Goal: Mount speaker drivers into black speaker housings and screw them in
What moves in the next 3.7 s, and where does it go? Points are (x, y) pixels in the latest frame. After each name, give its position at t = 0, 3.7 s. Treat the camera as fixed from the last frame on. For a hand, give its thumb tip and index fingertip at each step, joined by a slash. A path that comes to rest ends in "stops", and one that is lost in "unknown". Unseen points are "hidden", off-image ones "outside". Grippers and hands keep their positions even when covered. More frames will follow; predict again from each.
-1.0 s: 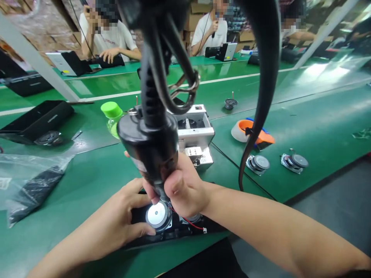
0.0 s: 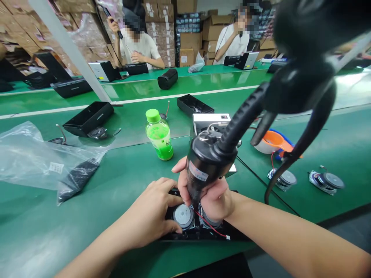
black electric screwdriver: (206, 166) (225, 228)
right hand: (226, 191)/(176, 175) (237, 201)/(218, 218)

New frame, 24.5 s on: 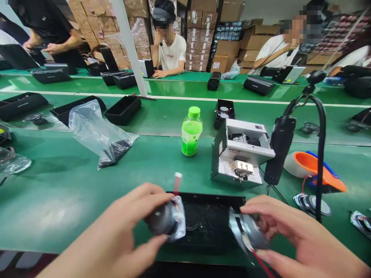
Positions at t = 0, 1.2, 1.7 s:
round speaker driver with wire: (168, 219) (192, 215) (191, 212)
left hand: (151, 221)/(167, 201) (184, 218)/(193, 213) (186, 216)/(195, 208)

